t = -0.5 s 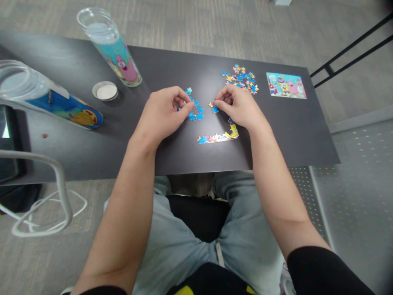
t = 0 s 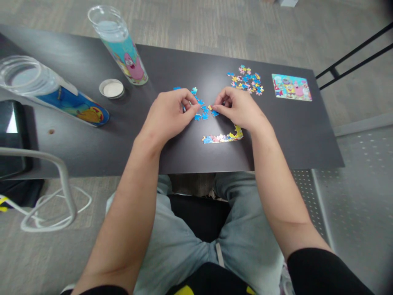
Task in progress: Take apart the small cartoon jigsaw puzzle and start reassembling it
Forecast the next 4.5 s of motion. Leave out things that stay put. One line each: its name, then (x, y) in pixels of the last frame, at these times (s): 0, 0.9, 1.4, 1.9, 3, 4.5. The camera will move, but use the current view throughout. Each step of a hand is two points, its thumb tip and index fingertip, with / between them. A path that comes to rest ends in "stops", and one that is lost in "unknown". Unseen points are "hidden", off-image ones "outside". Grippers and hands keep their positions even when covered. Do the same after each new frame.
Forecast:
yellow, red and blue edge puzzle piece: (212, 110) (205, 109) (201, 141) (203, 138) (204, 140) (209, 137)
yellow puzzle piece: hidden hidden hidden (160, 110) (160, 110) (164, 126)
left hand: (197, 111)/(197, 108) (202, 111)/(199, 112) (196, 111)/(189, 111) (204, 146)/(200, 138) (204, 139)/(199, 135) (166, 134)/(163, 124)
right hand: (210, 110)/(216, 108) (205, 113)/(206, 110) (199, 141)/(202, 134) (208, 142)/(210, 135) (204, 144)/(208, 131) (177, 139)/(184, 129)

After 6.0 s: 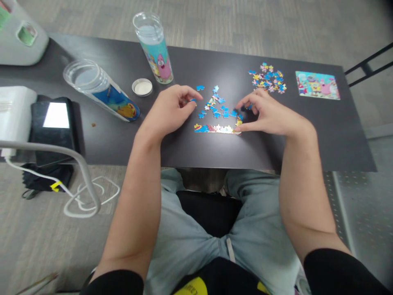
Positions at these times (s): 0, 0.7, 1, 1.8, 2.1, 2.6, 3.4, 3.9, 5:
yellow puzzle piece: hidden hidden hidden hidden hidden hidden (190, 108) (190, 109) (209, 126)
yellow and blue corner puzzle piece: (193, 102) (218, 127) (227, 131) (230, 134) (230, 134) (229, 134) (216, 136) stops
strip of joined puzzle pieces: (222, 129) (250, 135) (240, 136) stops
left hand: (197, 108)/(199, 103) (225, 128)/(213, 124) (235, 129)/(222, 129) (231, 135)/(222, 128) (229, 137)/(221, 128) (229, 135)/(221, 126) (206, 116)/(198, 108) (198, 116)/(188, 111) (219, 126)/(206, 121)
right hand: (232, 131)/(236, 113) (257, 135)/(261, 115) (249, 126)/(250, 112) (228, 131)/(228, 118) (231, 132)/(229, 118) (228, 132)/(229, 119) (222, 131)/(224, 120) (227, 133)/(227, 120) (225, 120)/(223, 110)

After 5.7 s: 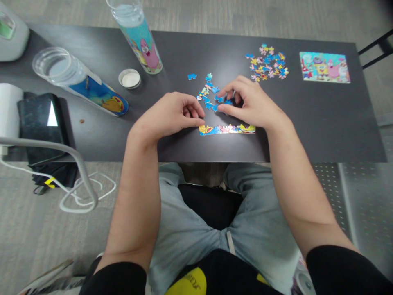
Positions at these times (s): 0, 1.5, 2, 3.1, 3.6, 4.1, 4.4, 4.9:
pale turquoise puzzle piece: (209, 77) (209, 77) (209, 77) (209, 77) (209, 77) (209, 77) (208, 76) (215, 84)
white and blue puzzle piece: hidden (216, 99) (231, 92) (235, 91) stops
blue puzzle piece: (192, 76) hidden hidden (192, 76) (199, 80) (199, 82) hidden hidden
left hand: (211, 125)/(202, 122) (218, 98)/(211, 91) (216, 88)/(208, 85) (191, 91)/(191, 81) (211, 111)/(201, 82) (195, 99)/(195, 85) (202, 93)/(205, 78) (210, 96)/(212, 86)
right hand: (215, 111)/(212, 100) (225, 101)/(228, 97) (224, 99)/(227, 89) (244, 96)/(248, 92) (235, 104)/(238, 99) stops

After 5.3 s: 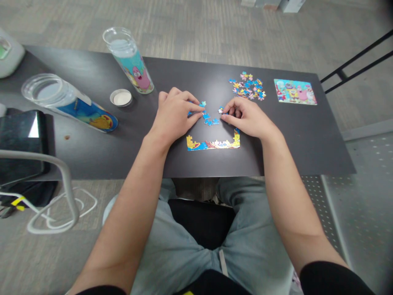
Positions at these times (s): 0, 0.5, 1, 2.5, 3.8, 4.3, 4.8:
multicolored edge puzzle piece: hidden (195, 112) (195, 112) (195, 112) (195, 112) (193, 116) (188, 120)
left hand: (200, 115)/(205, 115) (186, 104)/(194, 104) (180, 111)/(179, 106) (177, 115)/(178, 113) (194, 113)/(196, 108) (192, 112)/(194, 113) (199, 113)/(187, 112)

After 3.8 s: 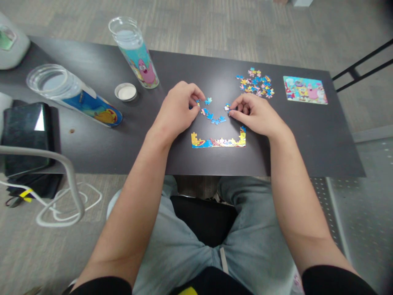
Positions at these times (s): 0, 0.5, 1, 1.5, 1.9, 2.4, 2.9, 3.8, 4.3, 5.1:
multicolored edge puzzle piece: (203, 111) (199, 112) (194, 117) (195, 124) (195, 133) (195, 131) stops
left hand: (199, 109)/(202, 104) (197, 108)/(199, 110) (204, 109)/(192, 108) (204, 122)/(193, 120) (202, 131)/(193, 127) (200, 129)/(193, 125) (197, 129)/(192, 125) (180, 106)/(178, 104) (186, 113)/(182, 102) (168, 103)/(170, 95)

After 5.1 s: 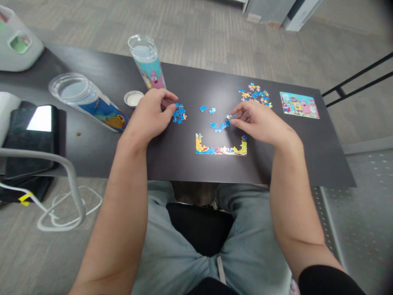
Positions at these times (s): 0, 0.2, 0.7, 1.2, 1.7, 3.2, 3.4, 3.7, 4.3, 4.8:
pale turquoise puzzle piece: (212, 111) (212, 111) (212, 111) (212, 111) (212, 111) (215, 117) (216, 118) (207, 126) (199, 133) (199, 131)
white and blue puzzle piece: (229, 117) (229, 117) (229, 117) (228, 115) (226, 112) (203, 109) stops
left hand: (174, 111)/(177, 104) (174, 116)/(175, 109) (175, 123)/(176, 115) (176, 122)/(177, 115) (181, 121)/(183, 113) (188, 116)/(192, 111) (187, 116)/(191, 112) (189, 119)/(191, 113) (201, 144)/(196, 117) (200, 146)/(195, 112)
right hand: (227, 124)/(232, 119) (224, 122)/(232, 118) (231, 110)/(232, 108) (223, 118)/(231, 116) (222, 117)/(224, 114) (216, 121)/(213, 118) (213, 123)/(216, 118) (204, 125)/(207, 122) (198, 131)/(198, 131) (201, 115)/(206, 117)

